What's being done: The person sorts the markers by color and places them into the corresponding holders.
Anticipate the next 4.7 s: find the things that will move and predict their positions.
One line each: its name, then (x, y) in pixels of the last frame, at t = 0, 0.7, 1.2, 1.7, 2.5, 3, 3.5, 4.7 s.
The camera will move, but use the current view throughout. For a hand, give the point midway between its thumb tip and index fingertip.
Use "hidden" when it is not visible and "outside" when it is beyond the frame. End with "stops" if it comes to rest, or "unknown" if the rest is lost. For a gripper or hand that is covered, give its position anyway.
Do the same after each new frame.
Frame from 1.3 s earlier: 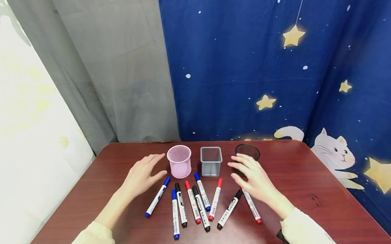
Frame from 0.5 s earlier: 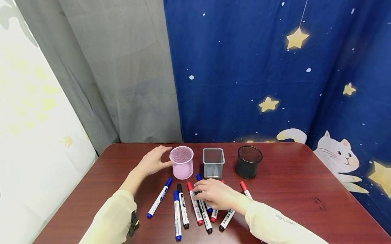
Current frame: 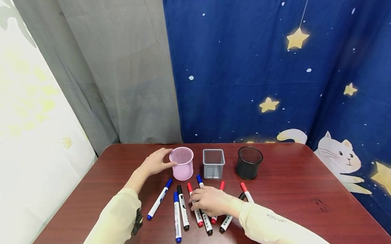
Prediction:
red-capped white marker: (195, 205) (194, 207) (190, 201) (194, 185) (192, 152) (185, 141) (183, 139) (184, 155)
right hand: (192, 209) (190, 213) (185, 203) (187, 183) (187, 149) (179, 137) (177, 134) (182, 140)

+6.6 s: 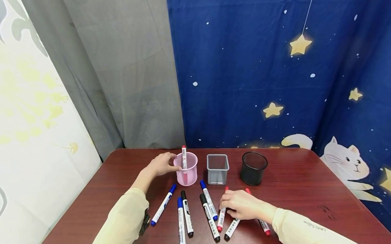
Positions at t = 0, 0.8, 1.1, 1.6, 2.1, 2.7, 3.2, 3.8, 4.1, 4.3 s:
red-capped white marker: (223, 209) (223, 207) (223, 199) (214, 182) (202, 153) (191, 144) (186, 161) (189, 163) stops
right hand: (220, 212) (219, 208) (218, 201) (210, 184) (197, 152) (186, 142) (187, 148) (198, 158) (214, 176) (221, 182)

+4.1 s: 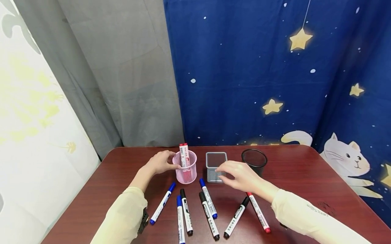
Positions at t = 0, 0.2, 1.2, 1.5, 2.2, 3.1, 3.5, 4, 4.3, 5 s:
red-capped white marker: (257, 210) (257, 210) (256, 210) (257, 210) (248, 190) (221, 161) (210, 146) (196, 142) (191, 142) (186, 145)
right hand: (213, 175) (220, 181) (251, 211) (254, 215) (242, 193) (216, 160) (204, 145) (190, 140) (185, 140) (180, 144)

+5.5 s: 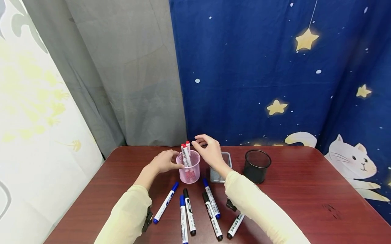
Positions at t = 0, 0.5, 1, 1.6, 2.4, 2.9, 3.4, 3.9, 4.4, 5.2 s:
left hand: (179, 161) (178, 161) (178, 161) (169, 170) (166, 201) (159, 204) (162, 210) (163, 213) (163, 214) (173, 207)
right hand: (190, 141) (199, 145) (205, 150) (217, 155) (227, 159) (224, 162) stops

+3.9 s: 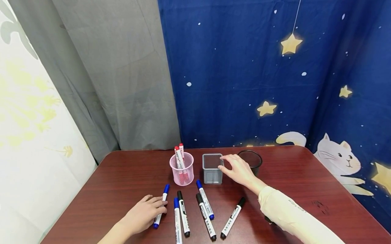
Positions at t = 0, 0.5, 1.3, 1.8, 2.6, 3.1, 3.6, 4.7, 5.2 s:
blue-capped white marker: (161, 206) (160, 208) (165, 204) (173, 206) (191, 202) (199, 199) (204, 190) (205, 162) (204, 155)
left hand: (157, 215) (157, 216) (166, 208) (174, 207) (190, 201) (198, 197) (203, 189) (203, 158) (203, 150)

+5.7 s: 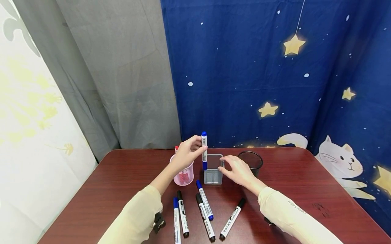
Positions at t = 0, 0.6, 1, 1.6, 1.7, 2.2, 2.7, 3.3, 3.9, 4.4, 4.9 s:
blue-capped white marker: (205, 150) (207, 148) (207, 166) stops
left hand: (202, 146) (205, 142) (205, 144) (196, 145) (196, 147) (189, 171) (180, 197) (172, 218) (172, 225) (172, 228) (173, 228)

